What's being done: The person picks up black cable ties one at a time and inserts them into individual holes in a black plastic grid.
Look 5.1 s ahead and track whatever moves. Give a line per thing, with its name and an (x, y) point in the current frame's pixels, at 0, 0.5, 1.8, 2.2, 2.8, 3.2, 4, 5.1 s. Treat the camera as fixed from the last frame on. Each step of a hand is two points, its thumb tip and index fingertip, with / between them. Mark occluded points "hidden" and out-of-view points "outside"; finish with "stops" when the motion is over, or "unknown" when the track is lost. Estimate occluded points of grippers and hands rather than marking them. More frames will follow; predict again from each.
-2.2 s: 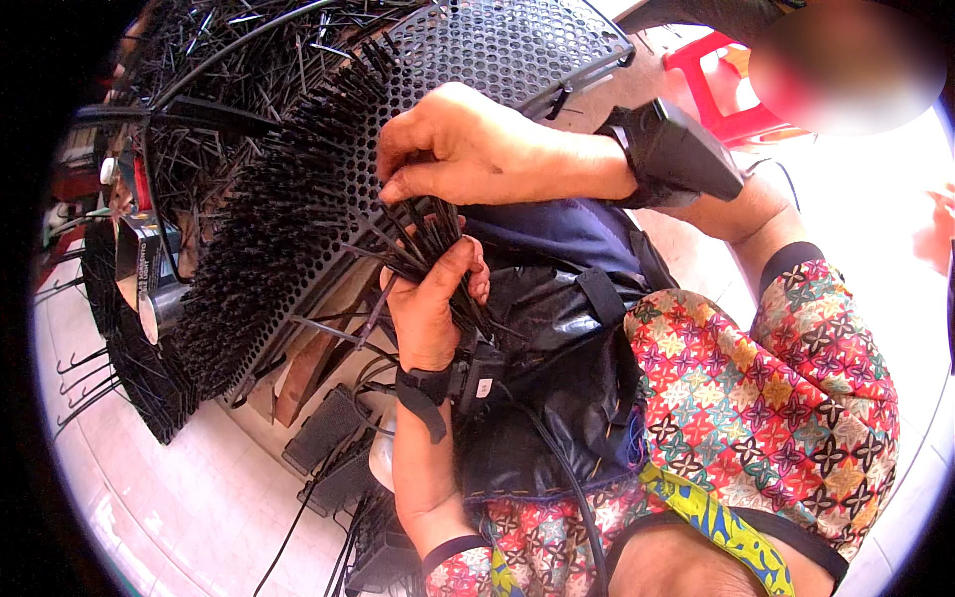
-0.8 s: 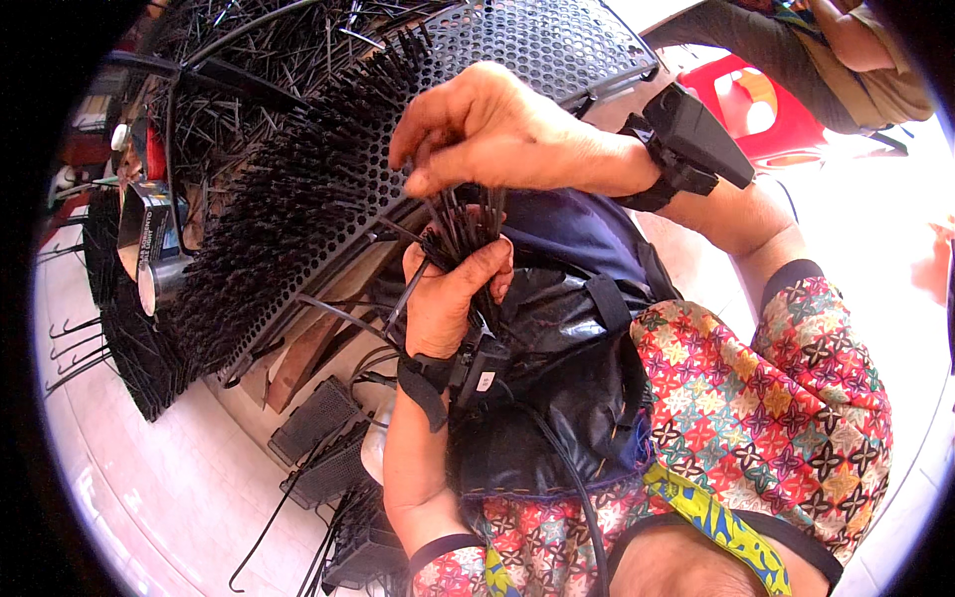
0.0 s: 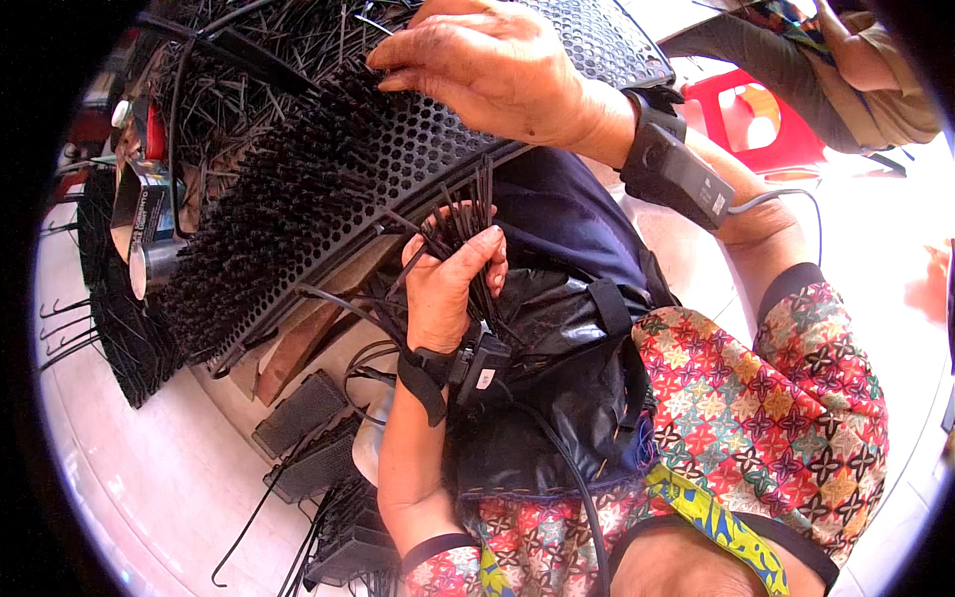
bundle of black cable ties: (464, 243) (464, 242) (462, 238) (475, 279) (482, 237) (474, 239) (486, 290) (446, 247)
black cable tie: (379, 75) (398, 53) hidden hidden hidden hidden hidden hidden
left hand: (494, 231)/(490, 214) (495, 232)/(491, 212) (490, 228)/(491, 207) (496, 224)/(497, 223) (519, 227)/(511, 228) (506, 226)/(497, 222) (505, 224)/(503, 230) (478, 230)/(470, 212)
right hand: (400, 86)/(389, 67) (409, 62)/(405, 37) (361, 83)/(354, 70) (431, 219)/(391, 151) (432, 192)/(411, 174) (397, 49)/(401, 31) (414, 240)/(402, 210) (367, 116)/(379, 96)

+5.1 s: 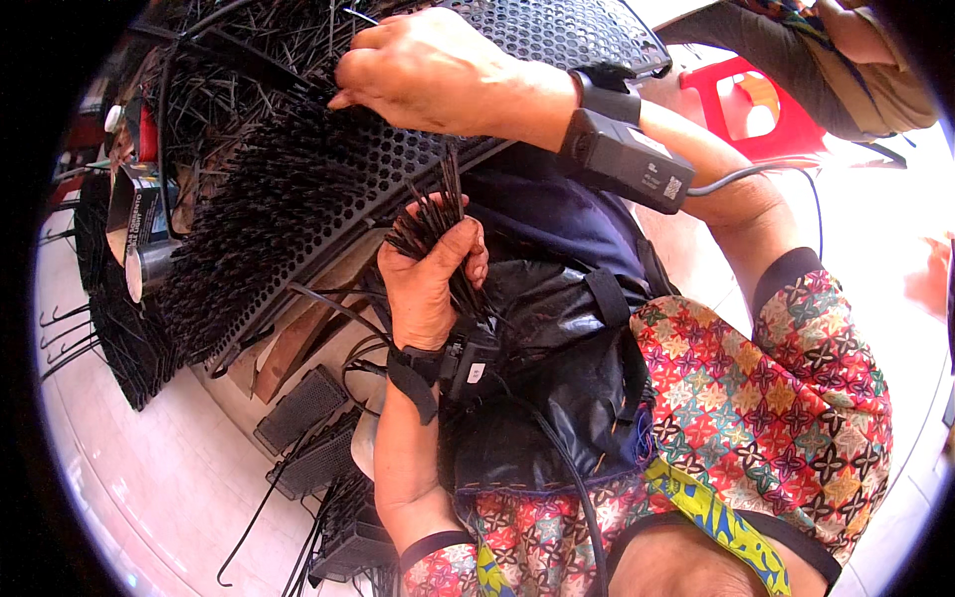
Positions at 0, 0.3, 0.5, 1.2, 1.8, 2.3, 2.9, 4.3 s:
bundle of black cable ties: (437, 239) (431, 236) (428, 230) (427, 250) (429, 243) (426, 244) (423, 246) (402, 239)
small bunch of black cable ties: hidden hidden hidden (431, 82) (407, 82) (398, 84) (386, 110) hidden
left hand: (469, 221)/(461, 202) (460, 215)/(452, 197) (461, 210)/(450, 196) (448, 218)/(443, 204) (451, 218)/(446, 204) unknown
right hand: (353, 108)/(364, 87) (369, 105)/(380, 82) (364, 126)/(404, 78) (452, 8)/(440, 19) (414, 27)/(409, 18) (415, 39)/(408, 29) (392, 115)/(382, 103) (379, 47)/(378, 46)

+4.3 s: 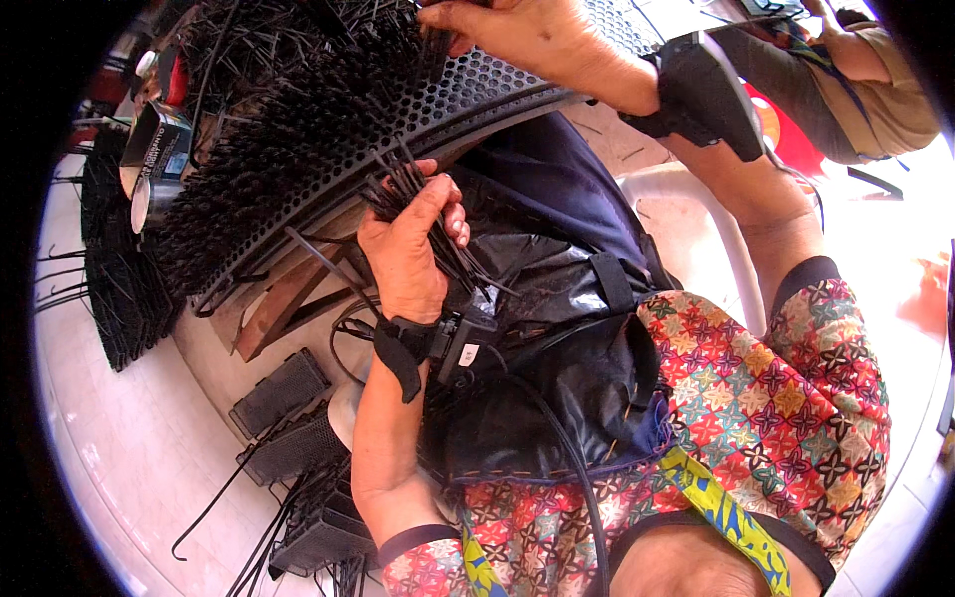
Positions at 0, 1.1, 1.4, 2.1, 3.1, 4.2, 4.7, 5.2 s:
bundle of black cable ties: (416, 206) (403, 199) (402, 205) (403, 209) (408, 208) (382, 202) (369, 210) (359, 201)
small bunch of black cable ties: (433, 51) (457, 91) (442, 25) (429, 38) (401, 53) hidden hidden hidden
left hand: (441, 181)/(433, 167) (433, 163)/(411, 155) (423, 168)/(409, 159) (425, 175)/(412, 165) (429, 177)/(414, 165) (382, 160)/(373, 150) (333, 149)/(343, 147) (298, 136)/(311, 134)
right hand: (429, 14)/(429, 12) (461, 49)/(454, 47) outside (434, 10)/(428, 13) (403, 55)/(399, 44) (367, 50)/(381, 40) (410, 58)/(396, 40) (390, 64)/(376, 49)

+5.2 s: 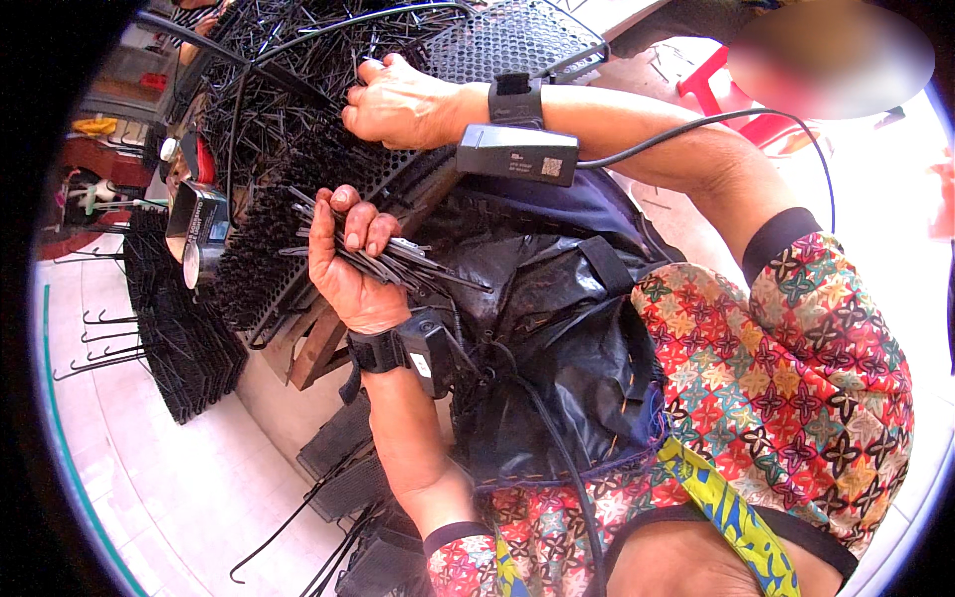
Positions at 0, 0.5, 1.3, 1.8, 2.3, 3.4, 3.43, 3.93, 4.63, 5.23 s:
bundle of black cable ties: (373, 249) (378, 247) (389, 245) (393, 251) (389, 251) (369, 248) (366, 247) (362, 256) (360, 253) (369, 251)
left hand: (315, 205)/(325, 202) (323, 202)/(332, 198) (336, 202)/(344, 199) (338, 205)/(346, 198) (336, 203)/(347, 203) (316, 208)/(321, 205) (312, 209)/(318, 207) (296, 223)/(311, 230) (310, 214)/(326, 221) (316, 216)/(311, 212)
right hand: (384, 127)/(369, 116) (383, 123)/(365, 119) (390, 143)/(347, 135) (367, 131)/(370, 118) (378, 124)/(379, 107) (433, 112)/(437, 120) (431, 107)/(434, 113) (408, 108)/(412, 102) (384, 151)/(383, 142) (419, 201)/(424, 252)

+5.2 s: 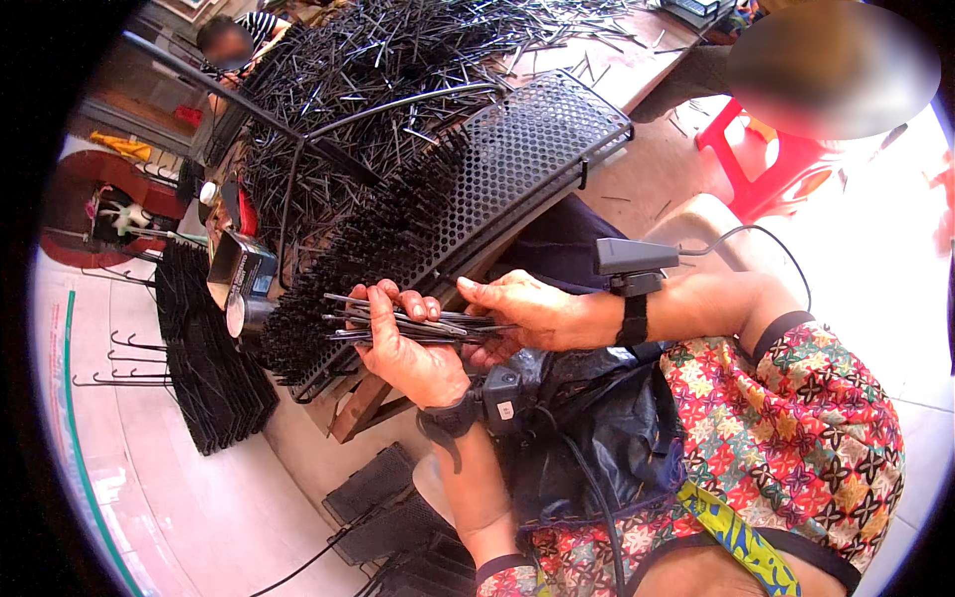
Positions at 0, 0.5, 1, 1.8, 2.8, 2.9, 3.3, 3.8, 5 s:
bundle of black cable ties: (418, 324) (451, 316) (459, 310) (439, 304) (459, 335) (460, 336) (464, 335) (452, 342) (454, 342)
small bunch of black cable ties: hidden hidden hidden hidden (486, 303) (486, 303) (495, 304) (472, 209) (459, 181)
left hand: (369, 293)/(363, 288) (430, 279)/(416, 273) (473, 275)/(446, 259) (466, 282)/(468, 279) (486, 323)/(485, 320) (487, 324)/(486, 321) (495, 324)/(494, 327) (475, 326)/(480, 326) (482, 327)/(481, 327)
right hand: (461, 278)/(465, 324) (476, 274)/(459, 302) (478, 265)/(466, 276) (487, 241)/(482, 264) (481, 294)/(482, 289) (483, 291)/(480, 284) (489, 294)/(485, 282) (481, 177)/(478, 166) (460, 161)/(454, 148)

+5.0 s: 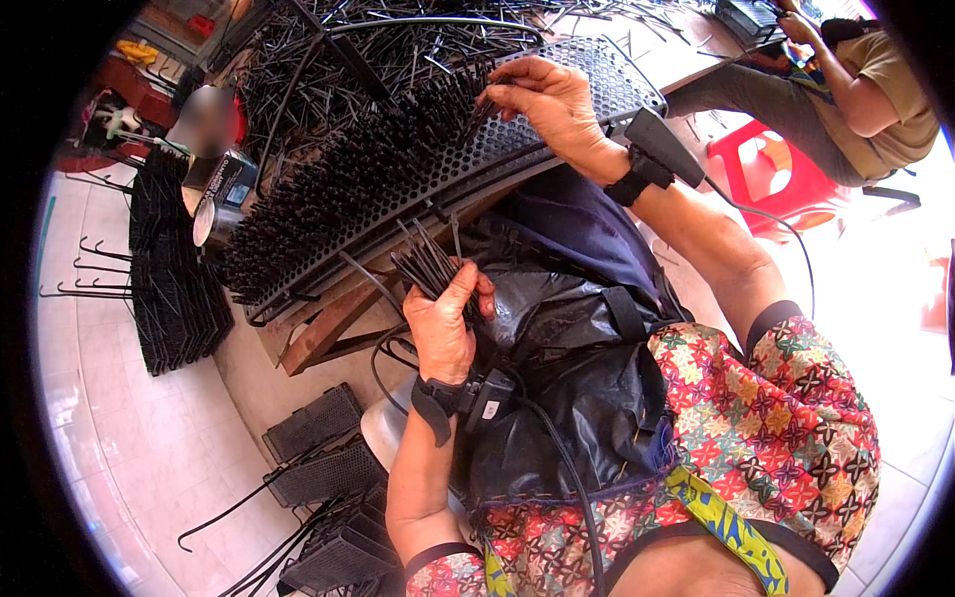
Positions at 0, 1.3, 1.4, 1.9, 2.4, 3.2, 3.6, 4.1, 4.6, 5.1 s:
bundle of black cable ties: (437, 276) (438, 276) (437, 277) (438, 276) (439, 274) (443, 272) (438, 272) (468, 270) (458, 273) (446, 276)
black cable tie: hidden hidden hidden hidden hidden hidden hidden (490, 250) (501, 251) (466, 118)
left hand: (471, 265)/(469, 266) (471, 267)/(471, 267) (471, 266)/(471, 267) (473, 267)/(471, 268) (473, 263)/(471, 265) (471, 263)/(471, 265) (476, 265)/(472, 265) (498, 269)/(505, 264) (485, 265)/(490, 269) (469, 260)/(472, 265)
right hand: (489, 90)/(486, 77) (486, 105)/(476, 102) (490, 105)/(483, 102) (448, 112)/(448, 105) (442, 124)/(441, 112) (446, 120)/(445, 110) (470, 211)/(467, 207) (481, 221)/(474, 220) (497, 206)/(493, 199) (466, 96)/(464, 82)

